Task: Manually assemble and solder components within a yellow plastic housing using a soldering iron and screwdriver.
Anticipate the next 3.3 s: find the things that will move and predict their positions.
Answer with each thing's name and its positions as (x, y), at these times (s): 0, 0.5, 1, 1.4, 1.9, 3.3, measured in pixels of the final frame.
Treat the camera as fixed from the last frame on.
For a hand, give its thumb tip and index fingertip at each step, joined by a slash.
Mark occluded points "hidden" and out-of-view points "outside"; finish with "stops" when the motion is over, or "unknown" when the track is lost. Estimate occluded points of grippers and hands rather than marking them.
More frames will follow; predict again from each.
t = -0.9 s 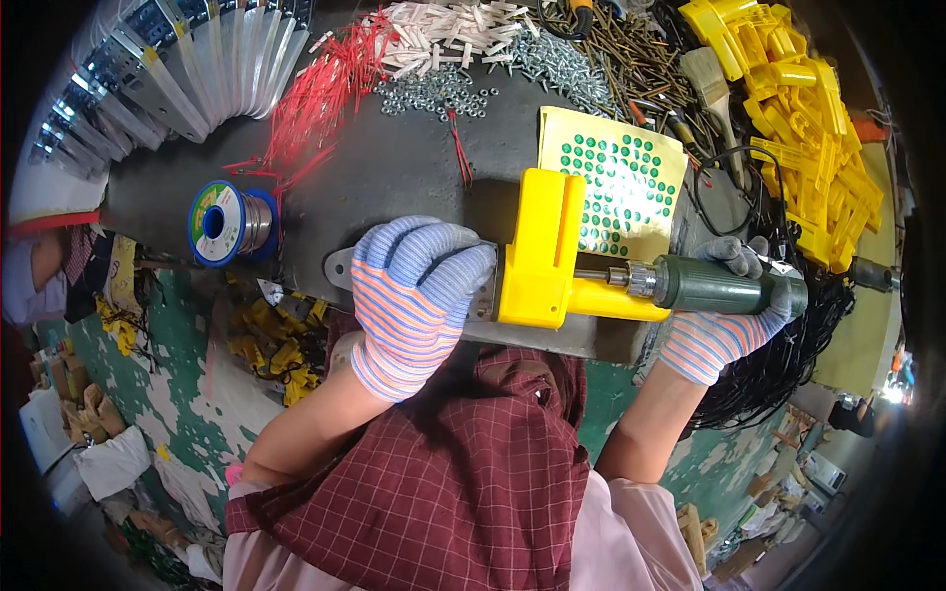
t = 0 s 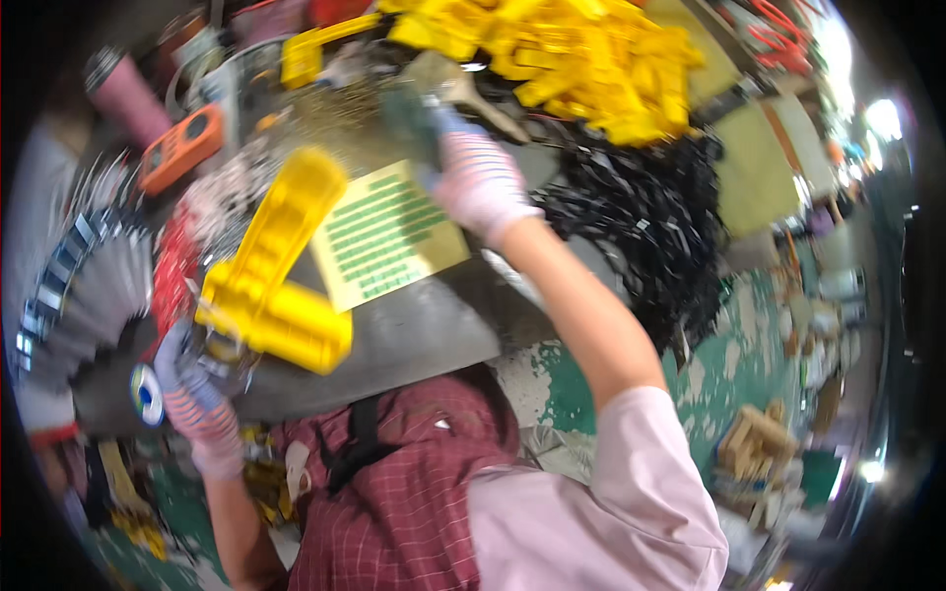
yellow plastic housing with metal plate: (248, 303) (343, 347) (330, 347) stops
green electric screwdriver: (420, 136) (435, 154) stops
black power cord with plug: hidden hidden (726, 216) (479, 278) (442, 272) (453, 240)
left hand: (194, 354)/(191, 327) (345, 402)/(303, 332) (473, 532)/(506, 452) (239, 386)/(275, 367) (386, 396)/(401, 395) (247, 209)/(236, 206)
right hand: (422, 168)/(439, 117) (621, 261)/(640, 247) (778, 132)/(748, 104) (485, 221)/(455, 199) (346, 380)/(341, 366) (388, 314)/(390, 313)

